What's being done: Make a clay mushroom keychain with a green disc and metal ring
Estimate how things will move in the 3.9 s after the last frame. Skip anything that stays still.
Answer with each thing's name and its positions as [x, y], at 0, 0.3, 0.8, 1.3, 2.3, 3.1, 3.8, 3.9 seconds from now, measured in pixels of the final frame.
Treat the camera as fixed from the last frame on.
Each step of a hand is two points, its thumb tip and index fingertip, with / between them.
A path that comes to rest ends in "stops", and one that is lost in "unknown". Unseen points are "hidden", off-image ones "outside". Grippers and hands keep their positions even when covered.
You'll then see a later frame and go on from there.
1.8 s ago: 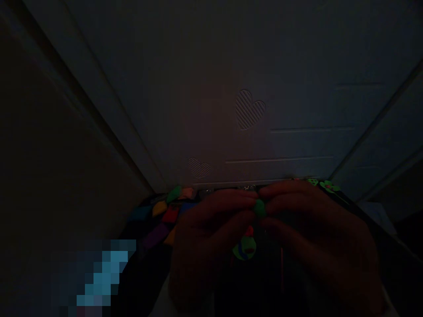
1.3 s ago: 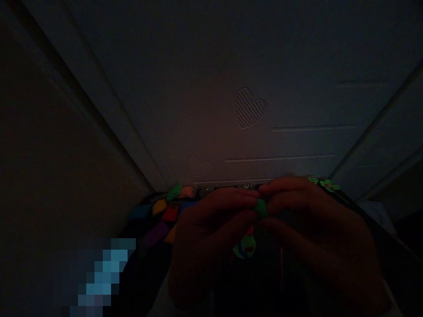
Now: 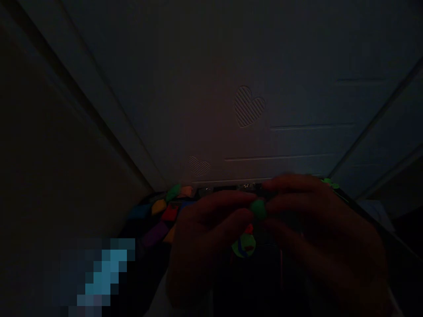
left hand: [249, 213]/[254, 200] [252, 216]/[256, 202] [252, 216]/[255, 203] [251, 218]/[250, 203] [251, 212]/[251, 196] [254, 219]/[258, 206] [244, 213]/[245, 190] [244, 213]/[251, 196]

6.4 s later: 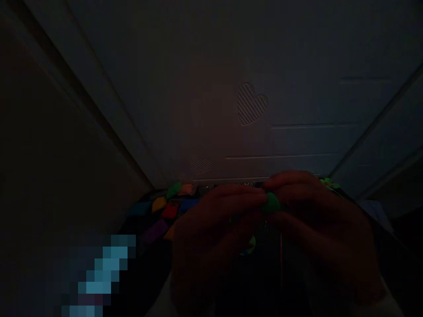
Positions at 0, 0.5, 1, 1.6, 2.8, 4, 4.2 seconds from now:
small green clay piece: [271, 203] [272, 199] [268, 199] [259, 193] [260, 193] [260, 205] [254, 200]
left hand: [256, 216]/[267, 199] [257, 218]/[270, 197] [257, 210]/[267, 196] [252, 204]/[254, 188] [250, 204]/[255, 192] [260, 217]/[265, 198] [257, 212]/[254, 195]
right hand: [267, 216]/[269, 208] [269, 211]/[269, 204] [269, 199]/[267, 201] [261, 205]/[259, 200] [264, 204]/[262, 202] [264, 209]/[262, 208] [259, 217]/[256, 204]

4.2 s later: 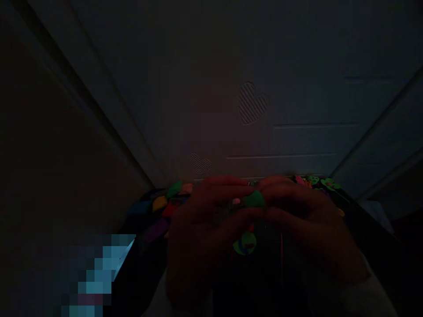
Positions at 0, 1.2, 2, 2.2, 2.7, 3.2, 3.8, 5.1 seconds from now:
small green clay piece: [254, 200] [254, 195] [257, 196] [257, 197] [255, 197] [257, 196] [260, 194] [261, 194]
left hand: [257, 212]/[255, 195] [254, 194]/[258, 200] [255, 194]/[256, 203] [255, 197]/[255, 203] [255, 197]/[253, 204] [255, 195]/[253, 203] [257, 197]/[255, 193] [258, 197]/[255, 199]
right hand: [259, 217]/[257, 204] [259, 209]/[255, 189] [264, 211]/[257, 192] [262, 209]/[255, 193] [266, 209]/[256, 198] [266, 209]/[258, 193] [263, 205]/[261, 185] [267, 206]/[260, 192]

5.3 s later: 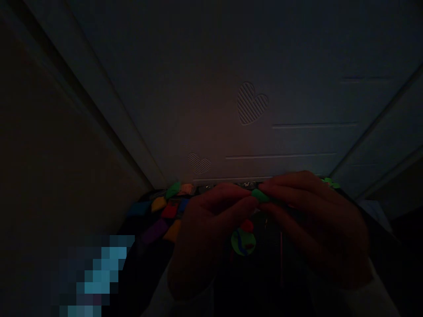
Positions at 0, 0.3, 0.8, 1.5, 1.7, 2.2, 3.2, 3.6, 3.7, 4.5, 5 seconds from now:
small green clay piece: [260, 195] [262, 198] [266, 200] [261, 199] [262, 200] [263, 208] [260, 215] [261, 216] [258, 211] [258, 201] [255, 197]
left hand: [257, 200]/[255, 200] [256, 203]/[254, 207] [250, 199]/[250, 198] [253, 203]/[255, 194] [254, 206]/[261, 191] [252, 211]/[265, 197] [254, 214]/[253, 205] [257, 214]/[253, 195] [256, 210]/[252, 197] [246, 206]/[247, 188] [251, 205]/[243, 186]
right hand: [266, 209]/[260, 191] [267, 211]/[261, 197] [267, 211]/[264, 202] [268, 197]/[260, 196] [266, 197]/[263, 201] [266, 204]/[264, 210] [265, 228]/[258, 210] [263, 226]/[260, 207] [265, 222]/[261, 201] [264, 211]/[256, 198] [264, 211]/[255, 199]

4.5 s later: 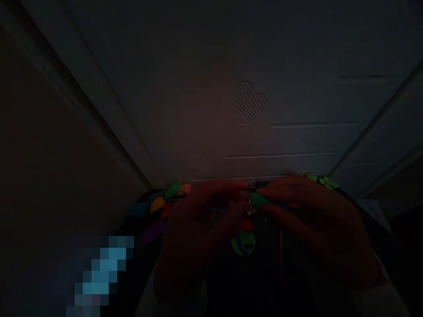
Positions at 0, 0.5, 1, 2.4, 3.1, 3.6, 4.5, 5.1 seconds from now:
small green clay piece: [258, 201] [255, 196] [253, 195] [254, 193] [260, 199] [265, 214] [261, 223] [262, 224]
left hand: [246, 206]/[247, 188] [251, 205]/[243, 186] [251, 203]/[243, 186] [254, 202]/[246, 183] [251, 206]/[260, 193] [254, 215]/[258, 207] [251, 221]/[259, 218] [252, 220]/[256, 210]
right hand: [264, 211]/[256, 198] [264, 211]/[255, 198] [265, 211]/[255, 198] [267, 201]/[260, 193] [263, 202]/[257, 196] [272, 221]/[261, 206] [275, 228]/[264, 223] [271, 234]/[260, 222]

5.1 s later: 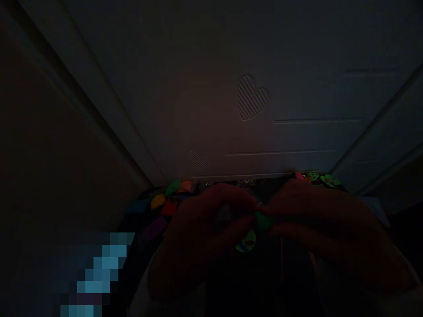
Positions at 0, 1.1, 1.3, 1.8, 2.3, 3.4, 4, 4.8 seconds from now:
small green clay piece: [263, 221] [268, 223] [269, 224] [269, 220] [266, 203] [264, 196] [257, 197] [250, 194]
left hand: [253, 217]/[257, 207] [263, 222]/[261, 190] [264, 224]/[262, 192] [265, 218]/[260, 192] [259, 208]/[257, 202] [256, 198]/[258, 196] [254, 200]/[250, 201] [248, 191]/[247, 195]
right hand: [272, 231]/[261, 219] [270, 236]/[261, 214] [270, 237]/[262, 216] [269, 231]/[259, 209] [269, 214]/[258, 194] [270, 213]/[264, 189] [261, 210]/[250, 188] [255, 204]/[246, 189]

